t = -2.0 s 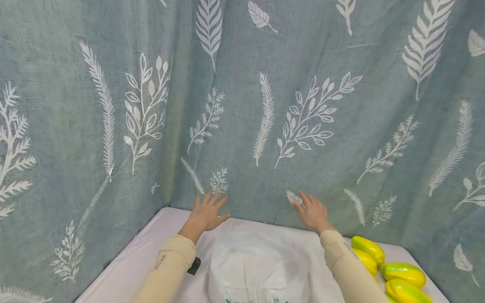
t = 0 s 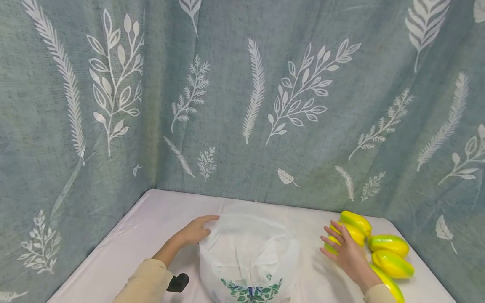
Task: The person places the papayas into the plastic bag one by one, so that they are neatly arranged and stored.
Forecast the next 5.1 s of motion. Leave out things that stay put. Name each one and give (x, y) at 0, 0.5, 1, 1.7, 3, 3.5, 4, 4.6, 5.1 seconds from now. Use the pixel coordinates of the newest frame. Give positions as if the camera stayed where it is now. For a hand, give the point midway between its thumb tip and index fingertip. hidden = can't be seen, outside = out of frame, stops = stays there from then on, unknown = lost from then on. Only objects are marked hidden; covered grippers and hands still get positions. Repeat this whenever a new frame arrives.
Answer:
yellow-green papaya: (390, 287) (390, 287) (390, 287) (390, 287) (369, 285) (356, 272) (338, 255) (288, 241) (268, 239)
right hand: (324, 219) (345, 229) (385, 244) (393, 267) (371, 277) (357, 264) (341, 246) (292, 231) (267, 228)

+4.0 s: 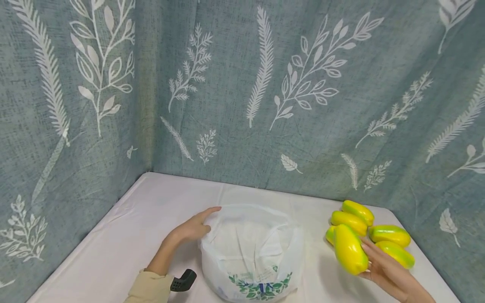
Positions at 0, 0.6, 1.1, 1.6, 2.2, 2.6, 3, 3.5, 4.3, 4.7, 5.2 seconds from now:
yellow-green papaya: (349, 249) (297, 234) (275, 231) (254, 233) (241, 235) (239, 233) (232, 232) (229, 232) stops
right hand: (345, 237) (296, 221) (270, 217) (250, 219) (242, 223) (242, 222) (238, 222) (237, 219) (273, 217) (294, 217) (329, 220)

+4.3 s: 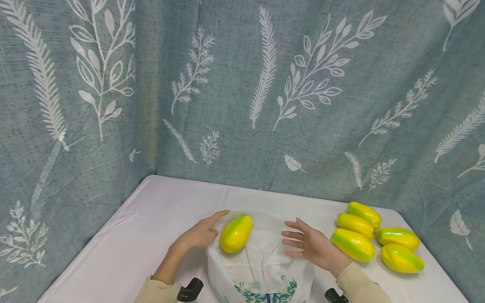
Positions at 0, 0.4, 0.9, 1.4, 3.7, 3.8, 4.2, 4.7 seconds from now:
right hand: (279, 218) (301, 218) (336, 221) (362, 230) (423, 271) (402, 268) (410, 261) (401, 254)

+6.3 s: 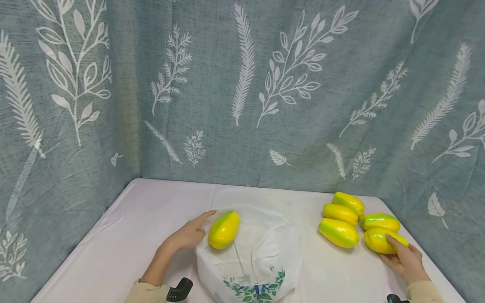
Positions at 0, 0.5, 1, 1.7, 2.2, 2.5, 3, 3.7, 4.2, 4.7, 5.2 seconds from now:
yellow-green papaya: (385, 242) (386, 243) (392, 242) (376, 225) (353, 221) (339, 221) (318, 224) (290, 231) (279, 234) (269, 240) (259, 250)
right hand: (382, 233) (383, 234) (389, 233) (366, 216) (354, 213) (340, 212) (315, 212) (286, 217) (275, 218) (262, 223) (251, 231)

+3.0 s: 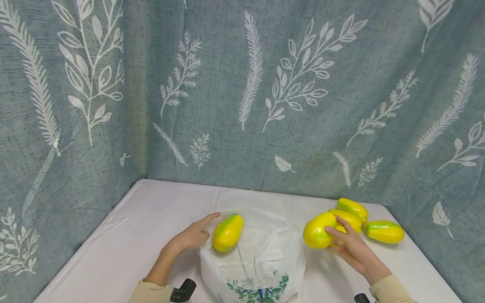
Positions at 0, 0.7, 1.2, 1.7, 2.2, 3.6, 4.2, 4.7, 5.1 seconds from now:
yellow-green papaya: (321, 231) (293, 237) (283, 239) (271, 245) (262, 254) (234, 268) (227, 267) stops
right hand: (319, 219) (290, 222) (278, 223) (265, 228) (254, 235) (223, 253) (217, 251) stops

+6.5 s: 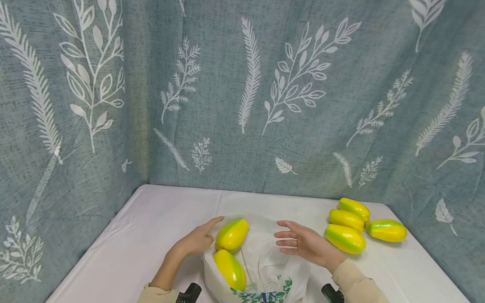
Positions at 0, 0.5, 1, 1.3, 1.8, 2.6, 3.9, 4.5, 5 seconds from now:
right hand: (271, 220) (291, 218) (308, 220) (315, 222) (321, 226) (331, 238) (348, 238) (340, 230) (339, 228)

